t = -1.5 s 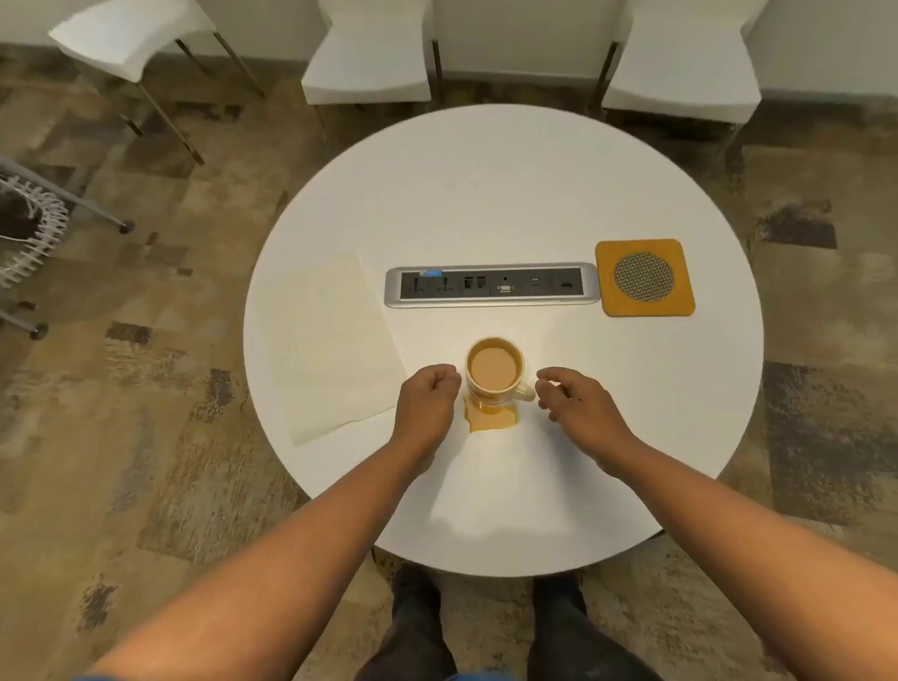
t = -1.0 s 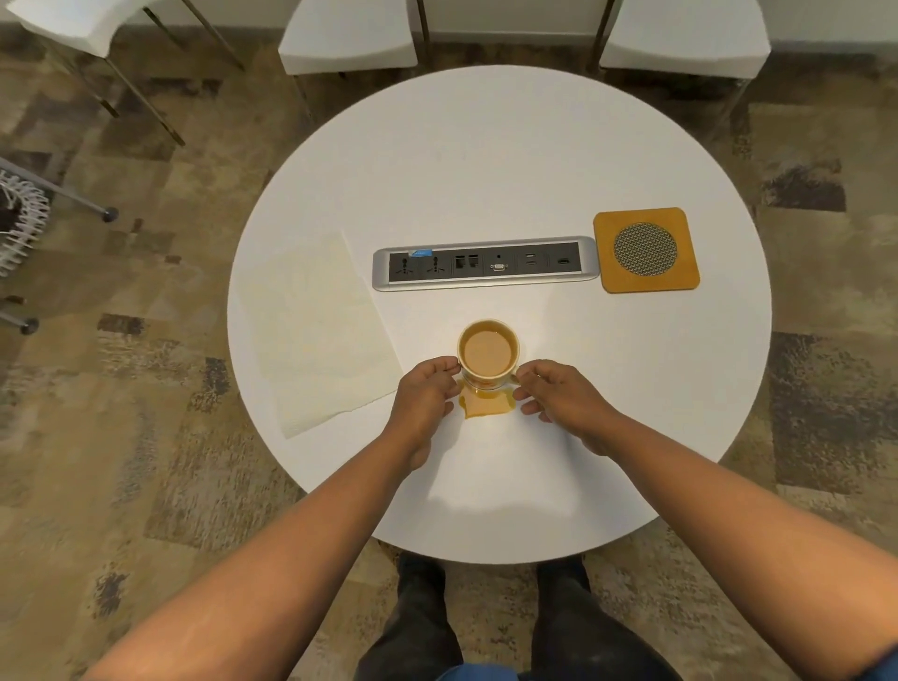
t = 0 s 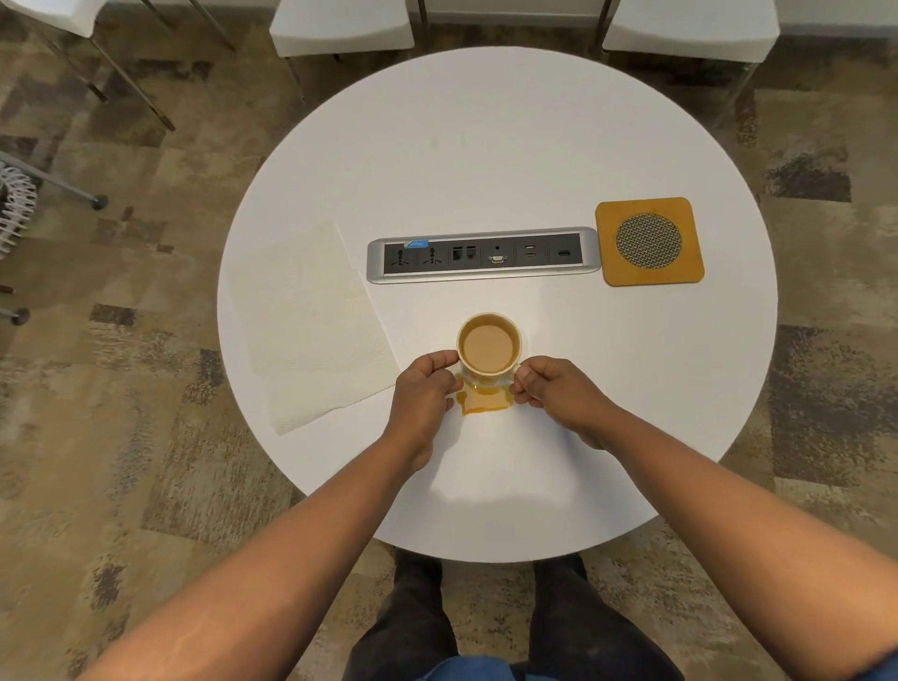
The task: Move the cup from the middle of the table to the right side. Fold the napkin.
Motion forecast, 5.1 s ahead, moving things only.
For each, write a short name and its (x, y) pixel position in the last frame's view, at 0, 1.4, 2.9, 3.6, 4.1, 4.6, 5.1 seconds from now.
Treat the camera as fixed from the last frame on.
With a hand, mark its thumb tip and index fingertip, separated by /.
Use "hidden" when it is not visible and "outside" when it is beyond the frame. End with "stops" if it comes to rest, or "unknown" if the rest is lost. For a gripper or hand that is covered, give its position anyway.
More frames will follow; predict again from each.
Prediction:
mug with red hearts: (490, 351) (710, 352) stops
white paper napkin: (316, 341) (316, 341) hidden (287, 322) (320, 301) (410, 334) (469, 369)
left hand: (451, 380)/(463, 354) (673, 364)/(685, 342) (328, 421)/(316, 385) (287, 397)/(291, 387) (263, 321)/(296, 301) (343, 332)/(362, 296) (442, 372)/(441, 325)
right hand: (522, 370)/(516, 393) (734, 391)/(721, 402) (403, 398)/(392, 378) (374, 361)/(364, 359) (382, 320)/(410, 256) (463, 332)/(456, 319) (490, 352)/(471, 340)

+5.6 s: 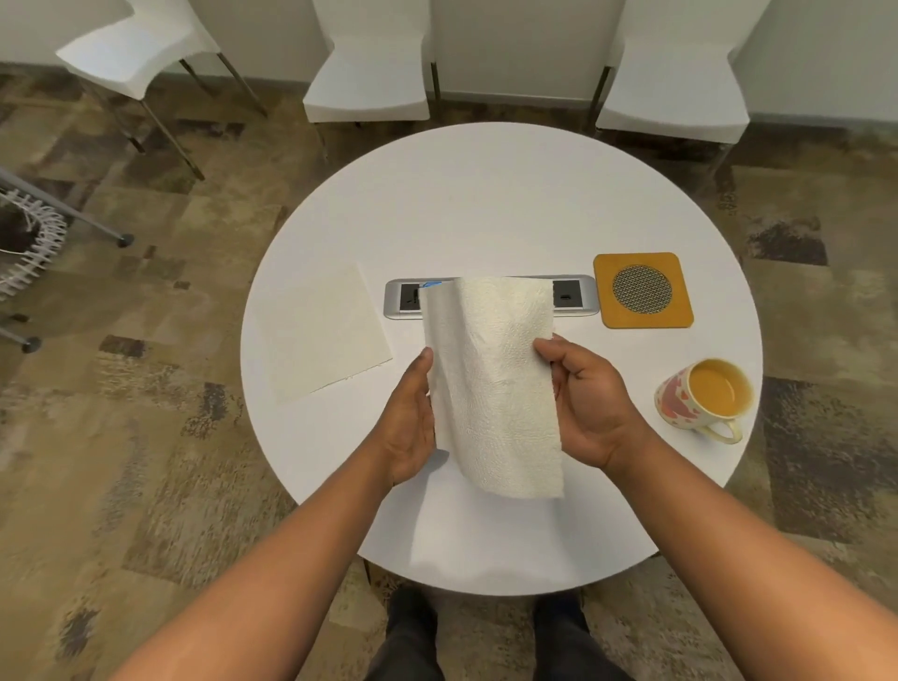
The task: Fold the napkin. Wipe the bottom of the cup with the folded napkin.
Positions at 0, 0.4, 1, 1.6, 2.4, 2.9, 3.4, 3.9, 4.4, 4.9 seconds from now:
white paper napkin: (494, 383) (492, 379) (509, 381) (512, 371) (529, 399) (539, 408) (581, 405) (696, 398) (884, 448) (809, 459)
left hand: (436, 356)/(459, 361) (442, 365)/(440, 371) (495, 391)/(493, 397) (507, 401)/(508, 387) (491, 386)/(480, 365) (505, 391)/(508, 313) (543, 441)/(553, 421) (627, 452)/(625, 437) (709, 434)/(679, 348) (724, 433)/(709, 365)
right hand: (536, 347)/(514, 334) (548, 359)/(532, 349) (523, 380)/(504, 368) (528, 372)/(507, 364) (539, 384)/(531, 362) (549, 399)/(541, 376) (586, 390)/(581, 368) (690, 397)/(680, 377) (874, 452)/(852, 428) (820, 455)/(785, 444)

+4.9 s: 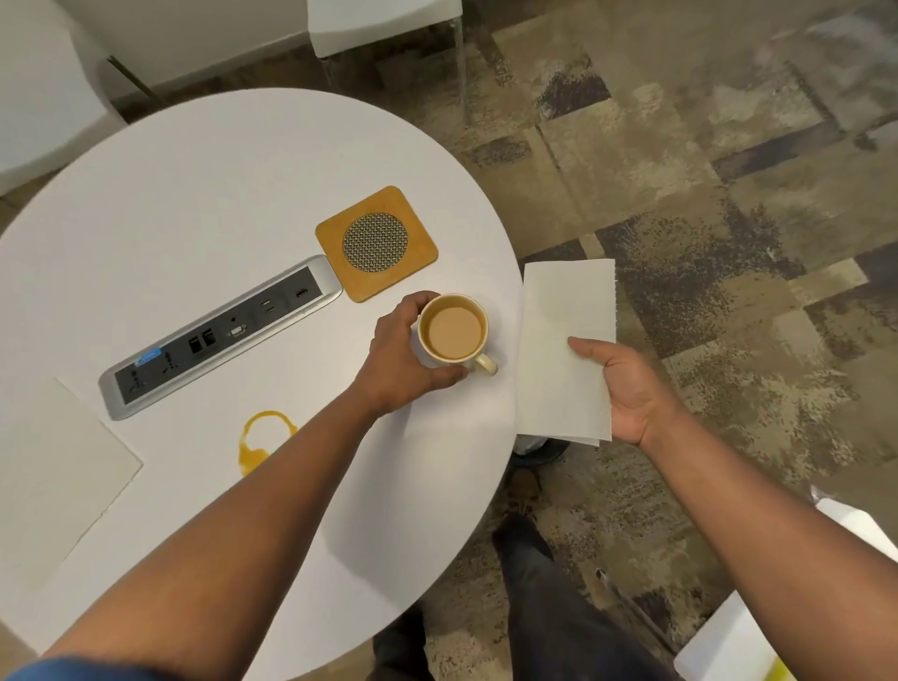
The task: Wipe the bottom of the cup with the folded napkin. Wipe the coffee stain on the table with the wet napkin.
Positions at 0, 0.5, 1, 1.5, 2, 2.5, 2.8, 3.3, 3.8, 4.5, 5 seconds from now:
mug with red hearts: (453, 331) (451, 330) (461, 338) (458, 336) (457, 341) (464, 334) (460, 331) (452, 349) (404, 353) (382, 367) (375, 366)
white paper napkin: (565, 350) (543, 349) (493, 422) (483, 427) (480, 422) (490, 411) (489, 409) (499, 405) (531, 324) (508, 337) (485, 291)
left hand: (473, 373)/(442, 303) (468, 370)/(444, 303) (458, 394)/(447, 299) (458, 398)/(441, 295) (458, 400)/(449, 300) (476, 387)/(445, 297) (470, 387)/(440, 296) (449, 408)/(442, 311) (409, 406)/(394, 323) (395, 412)/(367, 340) (388, 408)/(358, 337)
right hand: (565, 346)/(549, 340) (544, 339)/(533, 339) (512, 320)/(463, 330) (507, 323)/(464, 328) (507, 323)/(460, 324) (507, 320)/(463, 318) (506, 320)/(463, 320) (512, 325)/(470, 322) (545, 315)/(520, 304) (515, 319)/(522, 288) (507, 317)/(490, 306)

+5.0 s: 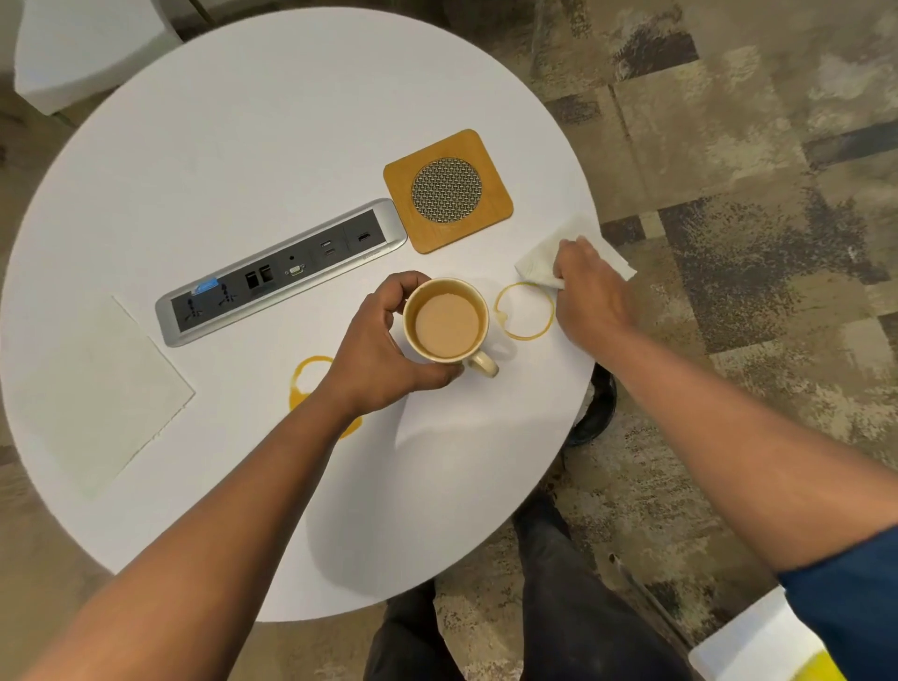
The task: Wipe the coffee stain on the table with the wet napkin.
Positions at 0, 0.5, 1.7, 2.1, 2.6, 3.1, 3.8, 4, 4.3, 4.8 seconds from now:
mug with red hearts: (446, 322) (442, 324) (440, 339) (438, 339) (442, 339) (442, 341) (443, 341) (440, 339) (444, 340) (436, 336)
white paper napkin: (564, 256) (517, 270) (532, 319) (520, 358) (548, 321) (529, 319) (548, 338) (566, 324) (516, 401) (531, 261)
left hand: (461, 367)/(436, 288) (456, 369)/(430, 291) (454, 386)/(427, 306) (453, 387)/(426, 306) (459, 388)/(430, 307) (457, 390)/(431, 311) (458, 392)/(432, 310) (458, 389)/(430, 309) (457, 386)/(432, 306) (448, 381)/(421, 304)
right hand: (586, 286)/(567, 273) (512, 317)/(482, 286) (511, 359)/(508, 313) (506, 365)/(490, 338) (579, 322)/(559, 307) (553, 328)/(542, 313) (577, 332)/(550, 315) (600, 320)/(574, 308) (543, 387)/(515, 382) (561, 281)/(549, 256)

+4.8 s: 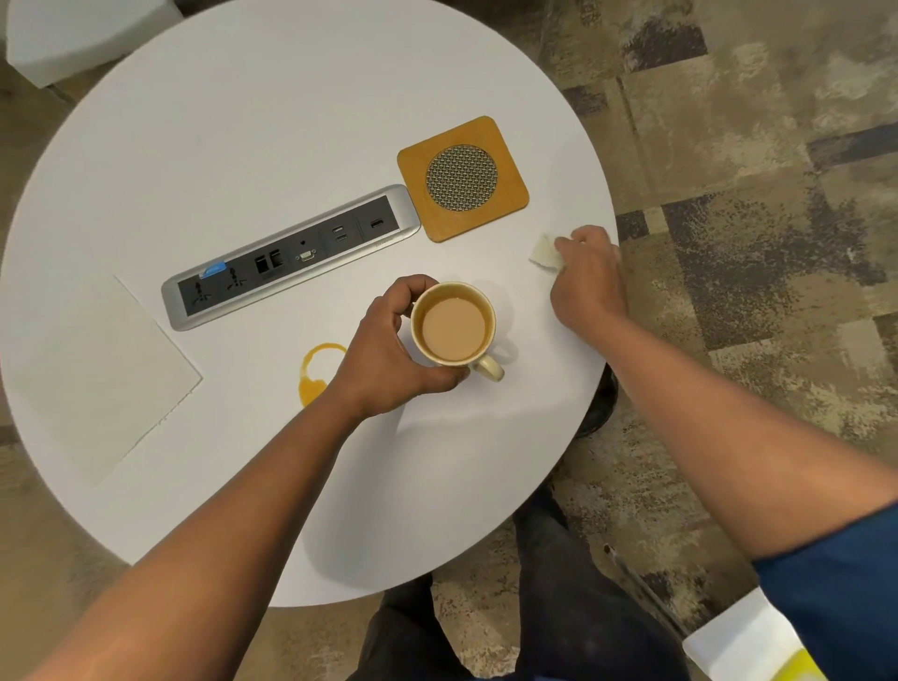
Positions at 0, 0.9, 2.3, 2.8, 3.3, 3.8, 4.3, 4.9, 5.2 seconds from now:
mug with red hearts: (455, 326) (449, 310) (533, 278) stops
white paper napkin: (547, 253) (552, 392) (562, 381) (490, 387) (449, 403) (314, 359) (303, 359) (332, 396) (321, 399)
left hand: (468, 370)/(442, 293) (465, 356)/(436, 277) (553, 320)/(529, 247) (461, 337)/(454, 320) (439, 387)/(430, 390) (283, 369)/(300, 340) (280, 354)/(300, 332) (315, 388)/(342, 376) (304, 392)/(322, 385)
right hand: (577, 273)/(565, 248) (563, 362)/(535, 378) (578, 373)/(560, 366) (504, 383)/(487, 366) (459, 413)/(449, 374) (357, 352)/(325, 337) (325, 344)/(315, 344) (363, 389)/(353, 393) (328, 398)/(333, 383)

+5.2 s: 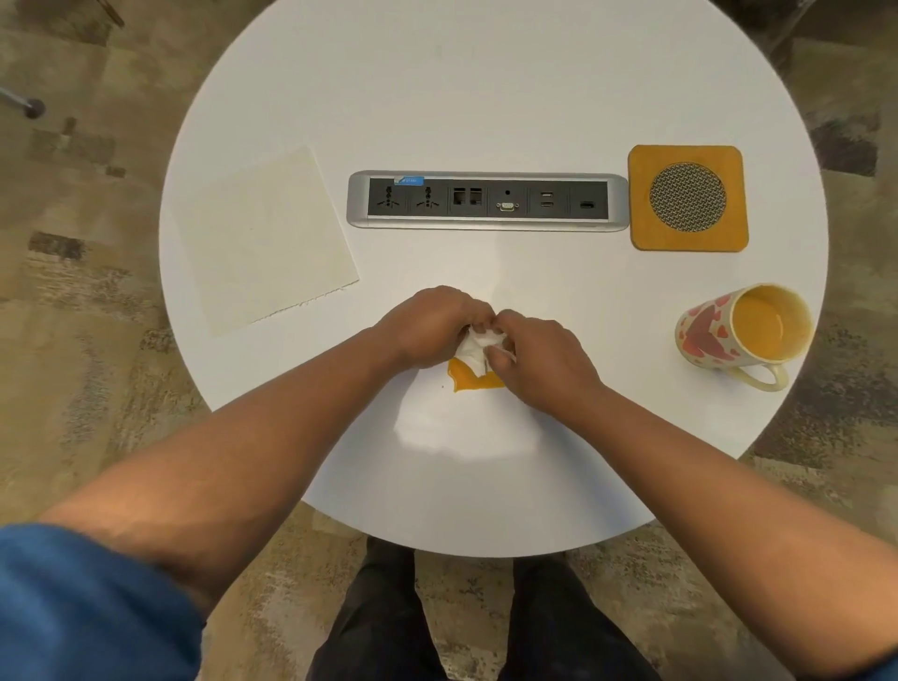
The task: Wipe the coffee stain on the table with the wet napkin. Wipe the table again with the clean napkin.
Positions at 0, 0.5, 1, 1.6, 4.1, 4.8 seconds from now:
white paper napkin: (480, 348) (465, 343) (453, 359) (468, 345) hidden hidden
left hand: (466, 335)/(484, 335) (393, 302)/(406, 284) (371, 333)/(382, 321) (375, 336)/(385, 321) (382, 336)/(381, 325) (306, 283)/(302, 254)
right hand: (494, 350)/(497, 338) (498, 347)/(496, 347) (488, 352)/(482, 354) (484, 334)/(475, 338) (779, 480)/(774, 462) (433, 303)/(414, 294)

